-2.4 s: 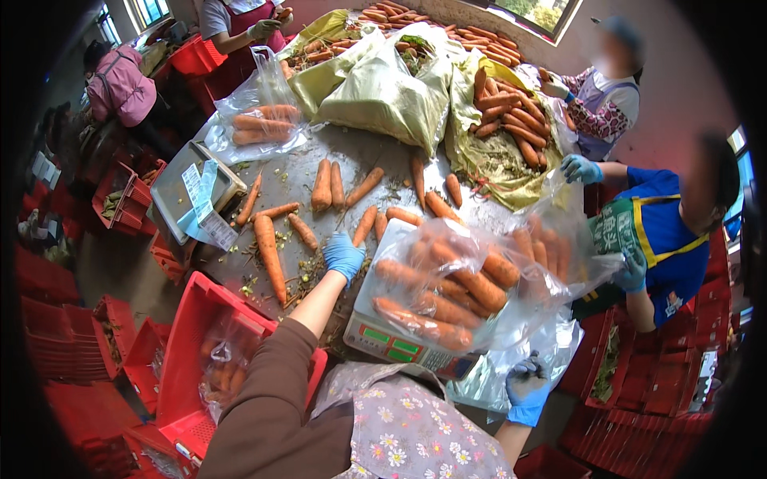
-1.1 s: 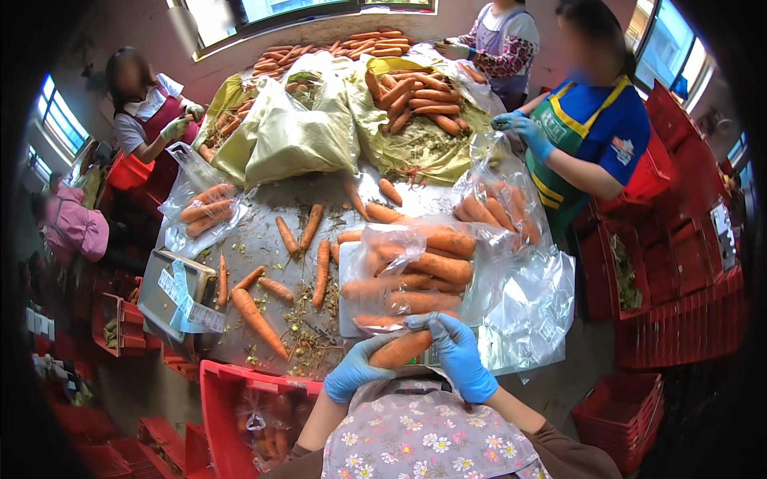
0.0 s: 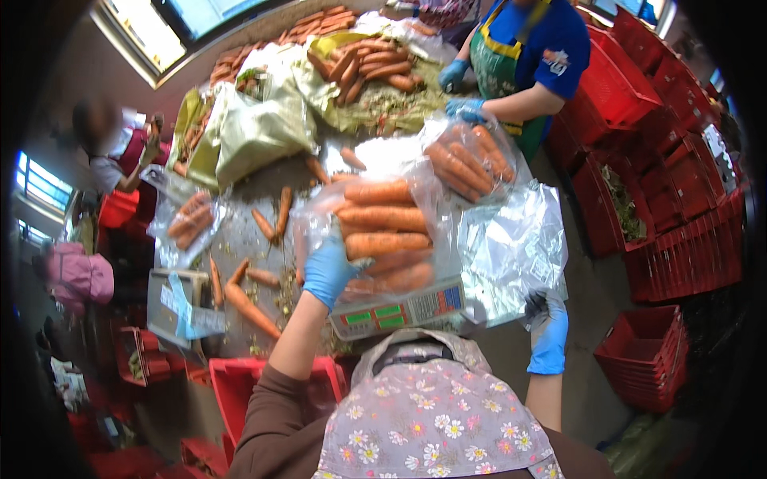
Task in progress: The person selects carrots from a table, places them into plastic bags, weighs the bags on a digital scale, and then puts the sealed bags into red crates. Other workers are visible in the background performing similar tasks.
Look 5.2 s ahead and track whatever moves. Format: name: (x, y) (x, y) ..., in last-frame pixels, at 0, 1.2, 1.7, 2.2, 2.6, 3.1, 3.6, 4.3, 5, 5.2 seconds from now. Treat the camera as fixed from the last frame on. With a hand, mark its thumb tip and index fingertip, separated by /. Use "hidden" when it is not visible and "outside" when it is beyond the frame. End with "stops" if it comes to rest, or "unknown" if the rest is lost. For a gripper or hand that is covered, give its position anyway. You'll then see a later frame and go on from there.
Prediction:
long slender carrot: (300, 251) (300, 251) (285, 251) (252, 277) (313, 294) (352, 296) (360, 308) (335, 325) (344, 325) (362, 278)
small paring knife: hidden hidden hidden hidden hidden hidden hidden (331, 332) (307, 326) (309, 321)
left hand: (367, 255)/(340, 214) (310, 265)/(301, 266) (285, 275)/(295, 276) (262, 306)/(283, 298) (344, 330)/(355, 326) (369, 330)/(365, 321) (313, 308)/(313, 312) (334, 338)/(328, 334) (310, 324)/(312, 323) (314, 326)/(320, 326)
right hand: (551, 291)/(542, 292) (494, 273)/(497, 252) (485, 271)/(488, 252) (477, 265)/(473, 270) (337, 296)/(333, 275) (354, 309)/(354, 290) (361, 320)/(366, 305) (337, 334)/(345, 318) (341, 344)/(337, 326) (351, 291)/(353, 264)

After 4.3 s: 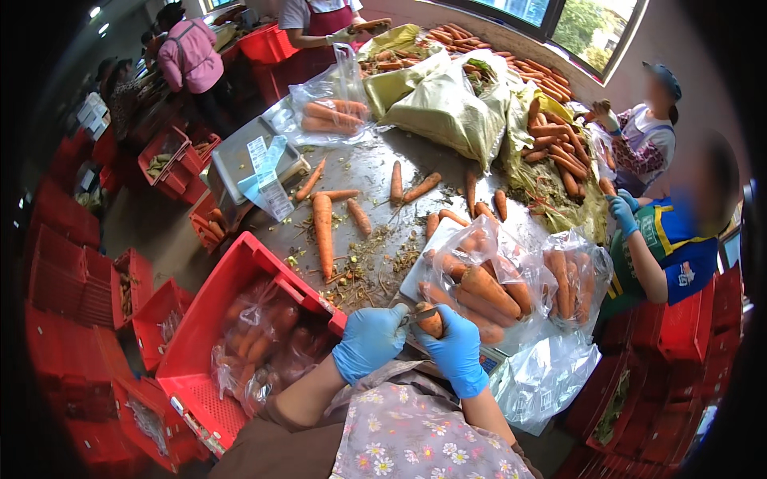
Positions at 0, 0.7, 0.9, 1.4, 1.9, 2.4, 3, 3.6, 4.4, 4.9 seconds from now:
long slender carrot: (429, 320) (450, 330) (510, 312) (494, 270) (520, 279) (520, 279) (511, 288) (370, 214) (379, 235) (372, 244)
small paring knife: (406, 319) (373, 291) (378, 289) (400, 303) (372, 273) hidden hidden hidden hidden hidden
left hand: (405, 325)/(402, 317) (380, 292)/(378, 292) (381, 297)/(381, 300) (404, 308)/(404, 301) (375, 286)/(371, 287) (409, 256)/(409, 257) (496, 273)/(488, 251) (342, 224)/(350, 234) (388, 247)/(392, 255) (381, 275)/(380, 269)
right hand: (415, 325)/(430, 318) (422, 338)/(435, 323) (489, 312)/(502, 294) (491, 278)/(499, 261) (574, 326)/(585, 308) (511, 296)/(541, 273) (556, 315)/(561, 306) (582, 359)/(585, 351) (551, 337)/(557, 327) (539, 337)/(548, 325)

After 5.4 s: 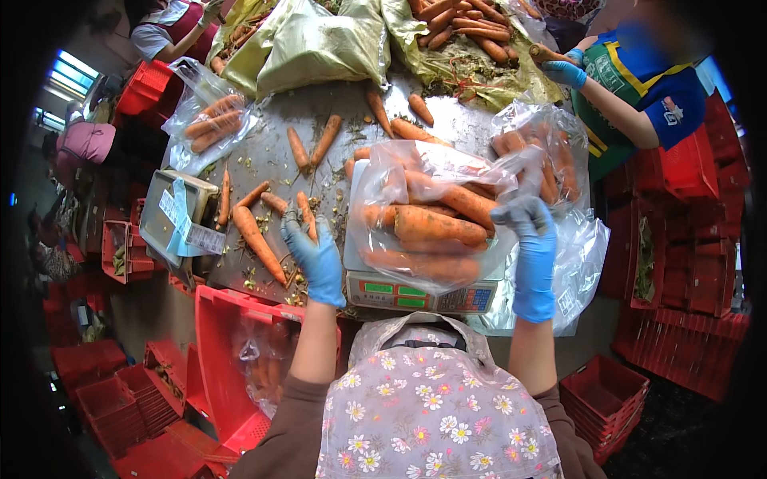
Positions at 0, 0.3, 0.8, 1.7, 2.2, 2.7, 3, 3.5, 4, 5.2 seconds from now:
clear plastic bag of carrots: (434, 216) (438, 211) (442, 214) (441, 198) (436, 208) (430, 178) (440, 185) (446, 193) (444, 204) (436, 204)
large tapered carrot: hidden hidden (424, 214) (280, 193) (332, 187) stops
small stubby carrot: (421, 109) (421, 109) (421, 109) (421, 109) (421, 109) (421, 109) (421, 109) (395, 117) stops
left hand: (317, 219)/(300, 206) (444, 229)/(451, 214) (384, 236)/(385, 213) (299, 201)/(309, 184) (327, 219)/(323, 213) (328, 194)/(329, 188) (376, 146)/(379, 141) (426, 117)/(436, 109) (398, 107)/(398, 112) (365, 145)/(369, 136)
right hand: (514, 204)/(510, 210) (580, 235)/(563, 195) (580, 242)/(560, 207) (602, 164)/(596, 161) (604, 189)/(599, 189) (601, 164)/(585, 144) (580, 176)/(565, 156) (584, 194)/(569, 180) (578, 204)/(562, 185) (559, 141)/(558, 143)

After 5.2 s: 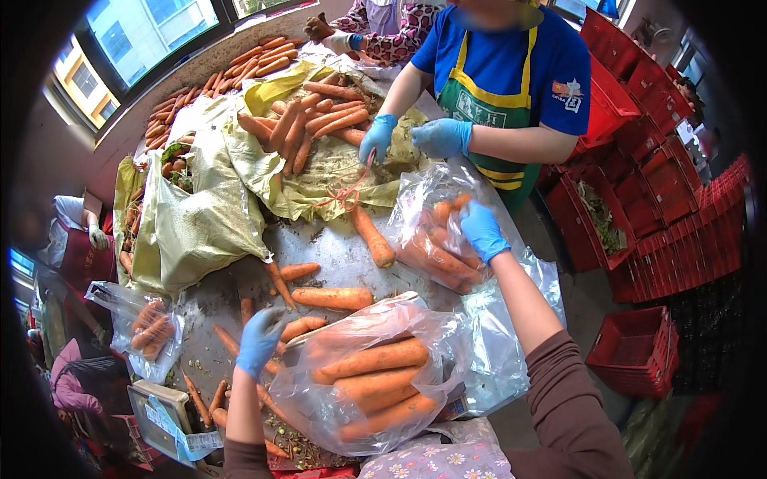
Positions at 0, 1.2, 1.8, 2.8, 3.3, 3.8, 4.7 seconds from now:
medium blunt carrot: (461, 204) (491, 246) (476, 416) (356, 472) outside outside (358, 411)
small paring knife: hidden hidden (299, 420) outside outside (307, 473) hidden
left hand: (282, 322)/(281, 312) (276, 422)/(273, 414) (298, 419)/(296, 416) outside outside (306, 469)/(306, 468) (326, 456)/(322, 452)
right hand: (462, 209)/(463, 208) (511, 251)/(528, 219) (522, 381)/(489, 366) outside/(345, 468) outside outside (401, 407)/(396, 385)

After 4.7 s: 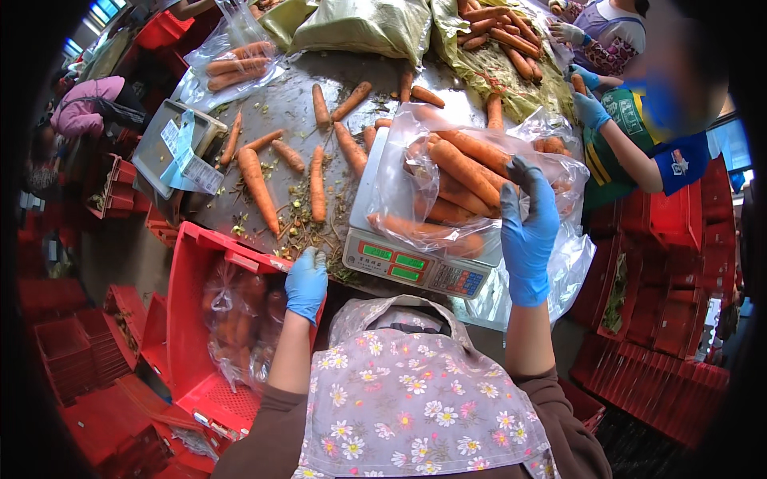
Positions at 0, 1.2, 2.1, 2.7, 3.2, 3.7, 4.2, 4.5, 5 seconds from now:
medium blunt carrot: (465, 171) (440, 179) (343, 177) stops
long thick carrot: hidden hidden hidden hidden (528, 163) (615, 197) (546, 183) (483, 171) (476, 174)
left hand: (321, 253)/(315, 252) (359, 217)/(356, 194) (296, 169)/(297, 173) (280, 185)/(283, 184) (283, 186)/(282, 183) (286, 187)/(288, 184) (290, 204)/(295, 203) (276, 224)/(281, 220) (297, 219)/(302, 217)
right hand: (507, 187)/(520, 164) (430, 217)/(436, 199) (520, 195)/(520, 198) (513, 167)/(514, 167) (517, 161)/(518, 151) (626, 229)/(635, 221) (542, 208)/(572, 178) (505, 183)/(522, 170) (539, 227)/(548, 214)

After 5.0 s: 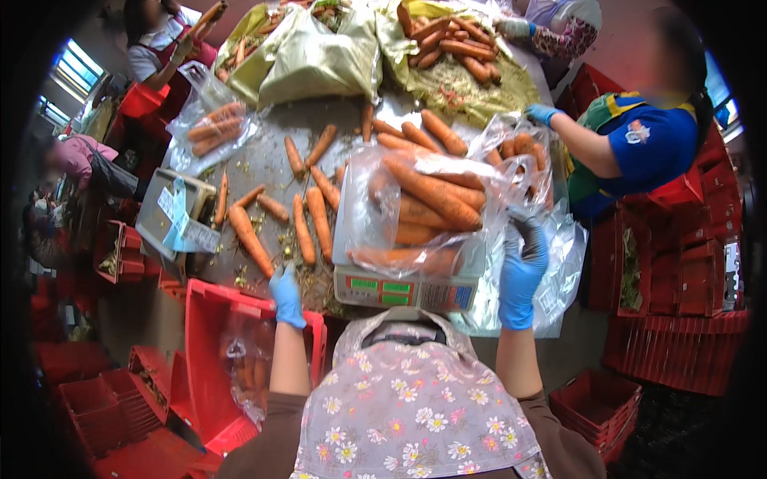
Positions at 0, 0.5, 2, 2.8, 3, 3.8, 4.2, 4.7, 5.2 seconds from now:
clear plastic bag of carrots: (419, 210) (419, 210) (431, 200) (437, 198) (423, 204) (429, 227) (429, 222) (428, 221) (436, 223)
long thick carrot: (433, 193) (433, 193) (470, 220) (460, 212) (431, 226) (449, 253) (412, 258) (417, 265) (443, 261)
left hand: (289, 265)/(295, 262) (326, 270)/(321, 266) (358, 146)/(378, 132) (380, 174)/(400, 113) (384, 159)/(419, 129) (398, 274)/(393, 263) (404, 209)/(408, 184) (399, 273)/(404, 262) (410, 222)/(425, 212)
right hand: (506, 230)/(513, 214) (530, 254)/(531, 241) (538, 206)/(523, 148) (505, 204)/(537, 138) (471, 197)/(492, 136) (527, 234)/(532, 200) (523, 238)/(526, 195) (518, 252)/(515, 204) (509, 224)/(530, 179)

